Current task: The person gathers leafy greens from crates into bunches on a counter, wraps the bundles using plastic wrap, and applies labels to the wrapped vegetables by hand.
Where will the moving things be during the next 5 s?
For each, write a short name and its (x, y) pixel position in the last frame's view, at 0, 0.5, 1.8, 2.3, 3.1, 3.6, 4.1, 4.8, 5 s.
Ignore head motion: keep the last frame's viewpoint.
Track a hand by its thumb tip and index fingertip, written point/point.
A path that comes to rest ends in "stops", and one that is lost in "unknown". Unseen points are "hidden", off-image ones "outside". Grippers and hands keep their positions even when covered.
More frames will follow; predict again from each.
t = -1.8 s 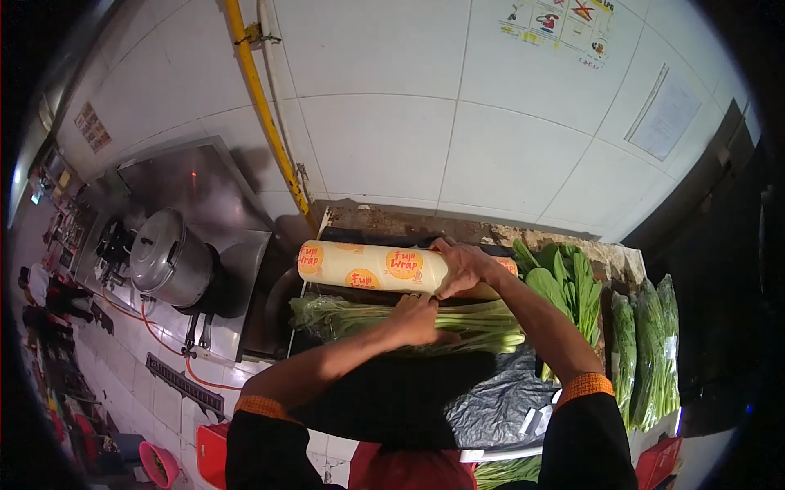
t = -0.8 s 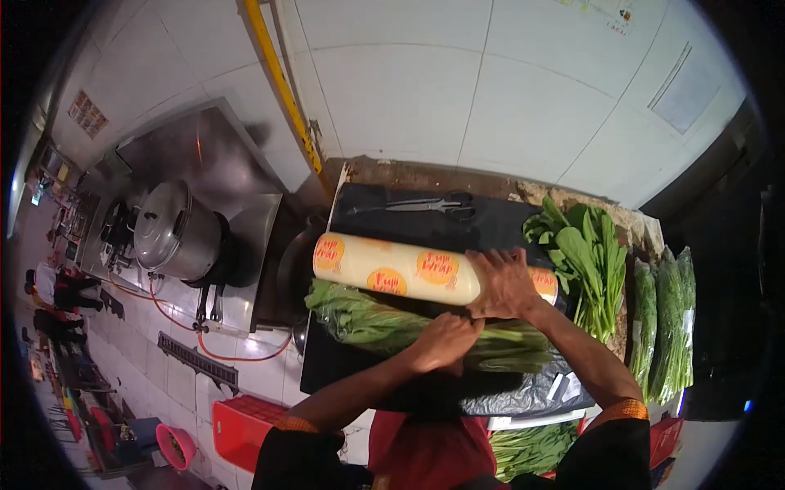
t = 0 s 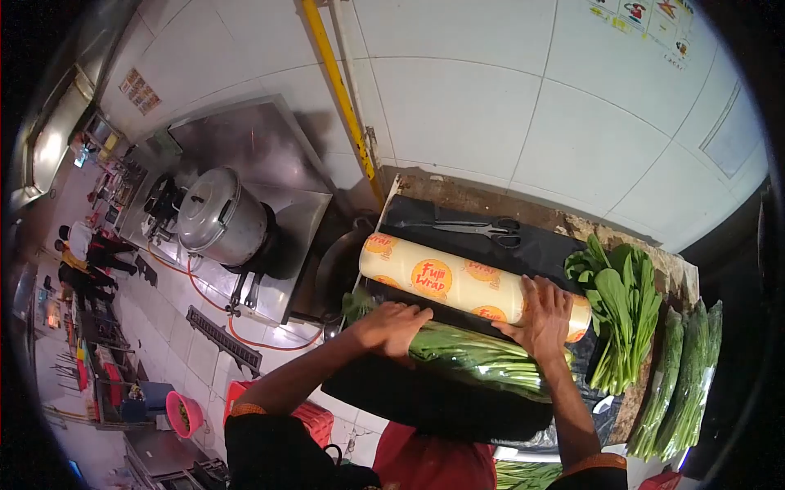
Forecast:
Fuji Wrap plastic film roll: (472, 287) (474, 287) (486, 276) (482, 283) (484, 271) (485, 264) (486, 269) (486, 265) (481, 259)
bunch of leafy greens in clear film: (451, 348) (462, 356) (475, 337) (471, 344) (468, 333) (468, 337) (467, 340) (464, 336) (463, 328)
left hand: (417, 368)/(430, 323) (398, 359)/(398, 340) (502, 362)/(506, 322) (490, 367)/(479, 346) (502, 373)/(498, 326) (506, 347)/(518, 328) (495, 379)/(507, 347) (497, 372)/(510, 335) (495, 371)/(488, 340)
right hand: (496, 324)/(529, 280) (499, 321)/(531, 276) (514, 312)/(528, 258) (519, 320)/(521, 263) (509, 305)/(523, 247) (510, 300)/(523, 245) (513, 305)/(523, 254) (516, 300)/(517, 244) (516, 296)/(515, 238)

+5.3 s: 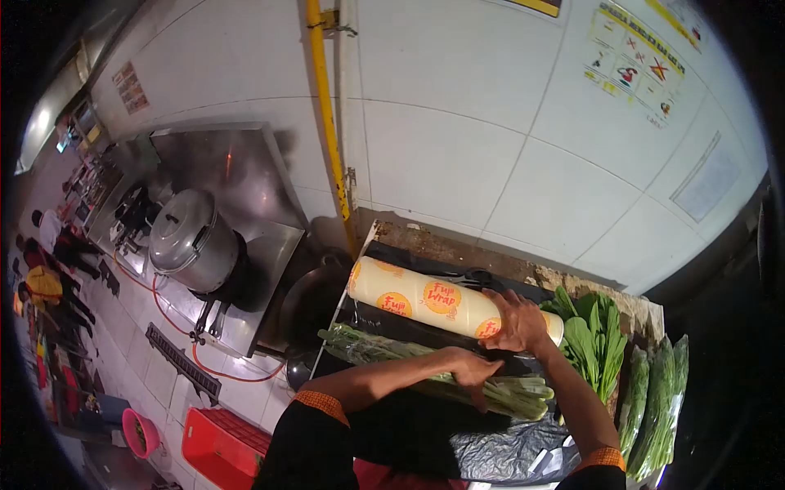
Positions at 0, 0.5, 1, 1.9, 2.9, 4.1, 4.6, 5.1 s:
Fuji Wrap plastic film roll: (453, 305) (453, 308) (457, 294) (451, 338) (450, 318) stops
bunch of leafy greens in clear film: (438, 371) (425, 360) (441, 345) (431, 395) (448, 401) (397, 388) stops
small white label: hidden hidden hidden hidden (549, 403) (476, 341) (471, 346) (467, 352)
left hand: (481, 409)/(492, 371) (483, 377)/(488, 355) (471, 388)/(467, 368) (475, 426)/(469, 397) (494, 422)/(496, 377) (471, 348)/(477, 335) (486, 353)/(481, 332) (469, 339)/(466, 337)
right hand: (486, 344)/(489, 289) (479, 340)/(488, 291) (480, 332)/(488, 280) (482, 373)/(495, 332) (557, 407)/(558, 407) (479, 352)/(477, 351) (474, 357)/(469, 347) (471, 351)/(470, 353)

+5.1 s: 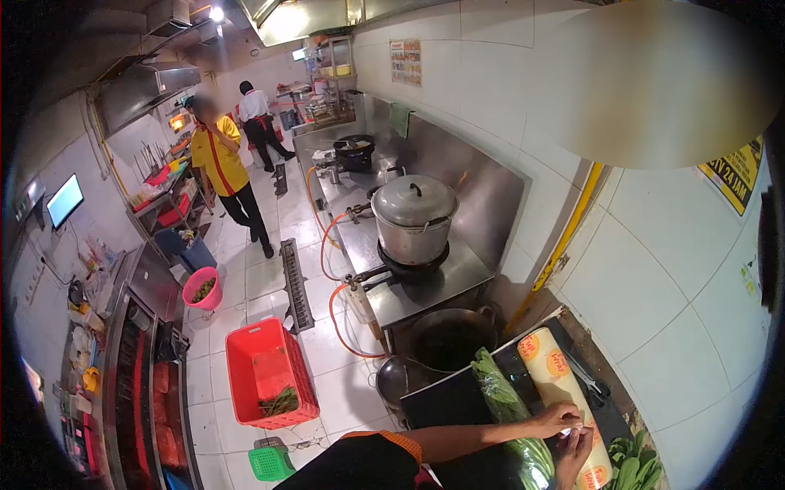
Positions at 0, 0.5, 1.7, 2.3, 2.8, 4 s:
bunch of leafy greens in clear film: (514, 419) (514, 419) (521, 442) (526, 439) stops
small white label: (570, 430) (569, 425) (542, 426) hidden hidden hidden
left hand: (579, 422)/(576, 421) (571, 415)/(575, 412) (523, 462)/(537, 432) (531, 460)/(536, 430) (531, 458)/(533, 430) (521, 455)/(553, 438)
right hand: (576, 430)/(572, 433) (575, 432)/(575, 436) (551, 428)/(553, 431) (546, 441)/(548, 436) (546, 438)/(544, 438) (569, 449)/(596, 417)

